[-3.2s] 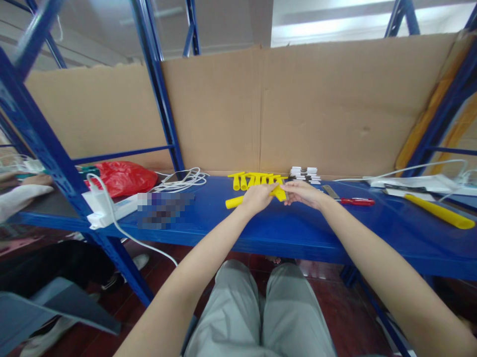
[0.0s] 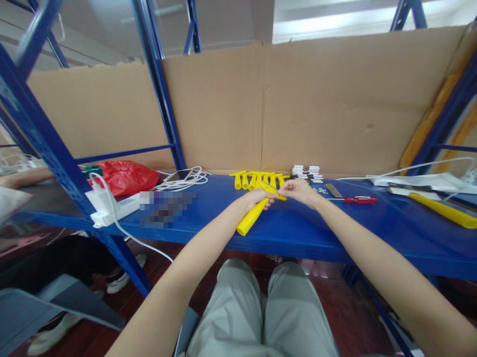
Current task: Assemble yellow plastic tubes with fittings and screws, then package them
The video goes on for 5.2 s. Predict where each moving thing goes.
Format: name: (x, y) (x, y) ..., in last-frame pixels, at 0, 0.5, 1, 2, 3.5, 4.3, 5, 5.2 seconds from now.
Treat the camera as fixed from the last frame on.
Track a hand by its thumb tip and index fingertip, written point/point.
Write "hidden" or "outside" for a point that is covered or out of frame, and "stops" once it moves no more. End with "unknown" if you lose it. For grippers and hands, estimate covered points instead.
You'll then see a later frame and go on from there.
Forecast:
yellow T-shaped plastic tube handle: (257, 209) (257, 209) (258, 210) (257, 209) (256, 206) (244, 192) (243, 199) (243, 200)
red-handled screwdriver: (347, 200) (347, 200) (347, 200) (347, 200) (347, 200) (348, 200) (339, 189) (336, 186)
left hand: (276, 197)/(276, 196) (277, 199)/(276, 197) (280, 198)/(278, 198) (280, 197)/(276, 197) (274, 189)/(271, 190) (256, 180)/(255, 179) (255, 183)/(255, 183) (255, 184)/(255, 184)
right hand: (275, 193)/(281, 193) (279, 195)/(282, 196) (277, 194)/(281, 194) (278, 195)/(280, 196) (294, 178)/(296, 181) (346, 198)/(348, 202) unknown

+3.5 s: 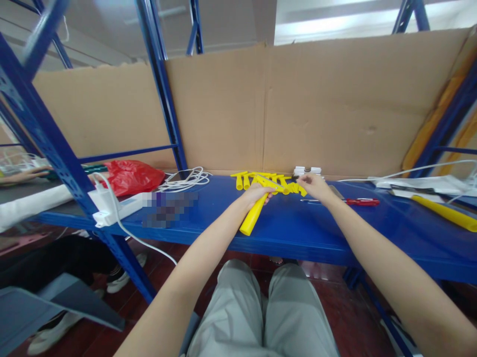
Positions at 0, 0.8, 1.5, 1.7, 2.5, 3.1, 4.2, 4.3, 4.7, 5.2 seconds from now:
yellow T-shaped plastic tube handle: (257, 207) (245, 193) (244, 200) (245, 201) (247, 205) stops
red-handled screwdriver: (350, 202) (350, 202) (341, 190) (339, 187) (320, 192) stops
left hand: (276, 191)/(272, 191) (258, 181)/(257, 180) (257, 184)/(257, 184) (257, 185)/(257, 185) (262, 190)/(262, 191) stops
right hand: (296, 179)/(298, 183) (348, 200)/(350, 204) unknown

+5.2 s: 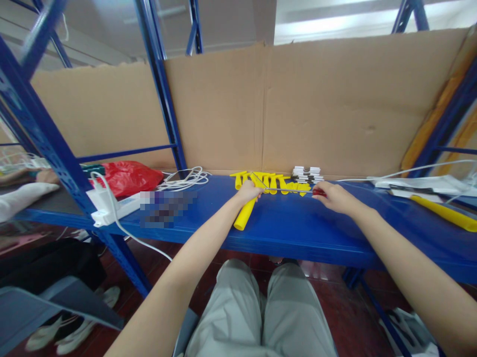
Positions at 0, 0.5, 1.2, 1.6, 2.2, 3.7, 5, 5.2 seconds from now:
red-handled screwdriver: (316, 192) (315, 192) (313, 190) (311, 190) (309, 192) (309, 197) stops

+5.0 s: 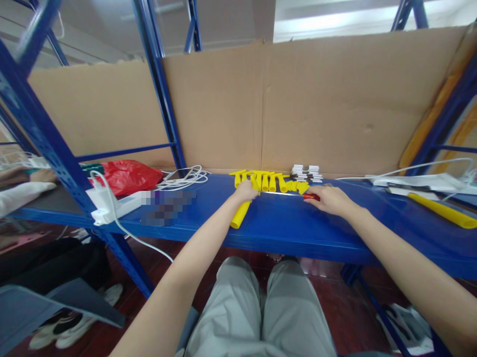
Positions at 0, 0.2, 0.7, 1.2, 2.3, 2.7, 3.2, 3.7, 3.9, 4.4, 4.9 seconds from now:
left hand: (255, 194)/(255, 196) (255, 195)/(255, 196) (255, 194)/(255, 196) (255, 194)/(255, 195) (256, 193)/(257, 193) (256, 194)/(256, 194) (255, 195)/(255, 196) (256, 195)/(256, 197) (256, 194)/(256, 196) (256, 194)/(258, 195) (263, 187)/(262, 191)

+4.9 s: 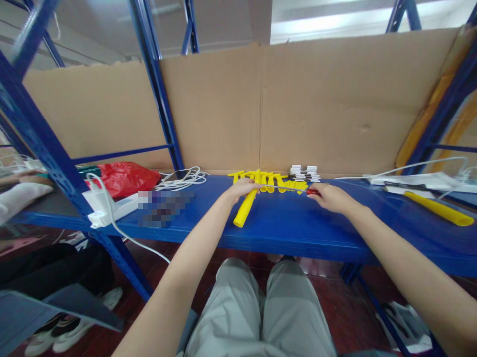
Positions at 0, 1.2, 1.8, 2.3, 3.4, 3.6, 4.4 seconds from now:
yellow T-shaped plastic tube handle: (247, 203) (246, 193) (252, 185) (252, 185) (258, 192) stops
red-handled screwdriver: (309, 191) (323, 189) (324, 200) stops
left hand: (261, 188)/(260, 191) (254, 177)/(255, 177) (262, 173)/(265, 161) (261, 178)/(266, 166) (274, 189)/(279, 181) stops
right hand: (309, 193)/(307, 194) (320, 192)/(321, 193) (322, 201)/(321, 204) (315, 195)/(319, 200) (314, 189)/(311, 193) (314, 190)/(310, 193) (303, 186)/(302, 189)

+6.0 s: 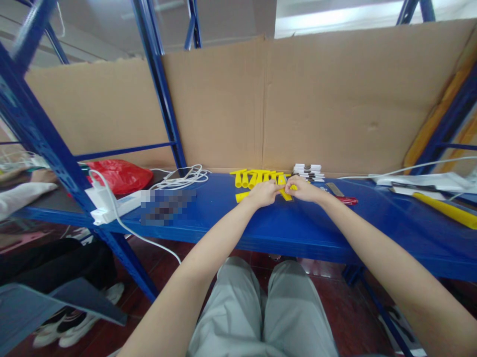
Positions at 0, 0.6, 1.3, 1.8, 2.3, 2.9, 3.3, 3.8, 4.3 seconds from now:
small yellow plastic fitting: (294, 187) (293, 188) (288, 185) (291, 184) (285, 185) (289, 186) (288, 186) (281, 177) (278, 168)
left hand: (279, 192)/(284, 189) (278, 192)/(283, 184) (278, 192)/(282, 188) (278, 190)/(284, 178) (275, 187)/(280, 180) (273, 190)/(287, 186) (271, 189)/(286, 183) (269, 187)/(284, 176) (274, 181)/(281, 164)
right hand: (287, 190)/(287, 195) (286, 191)/(286, 194) (287, 190)/(287, 195) (285, 187)/(283, 181) (282, 186)/(280, 179) (287, 186)/(282, 179) (288, 183)/(286, 178) (297, 177)/(296, 175) unknown

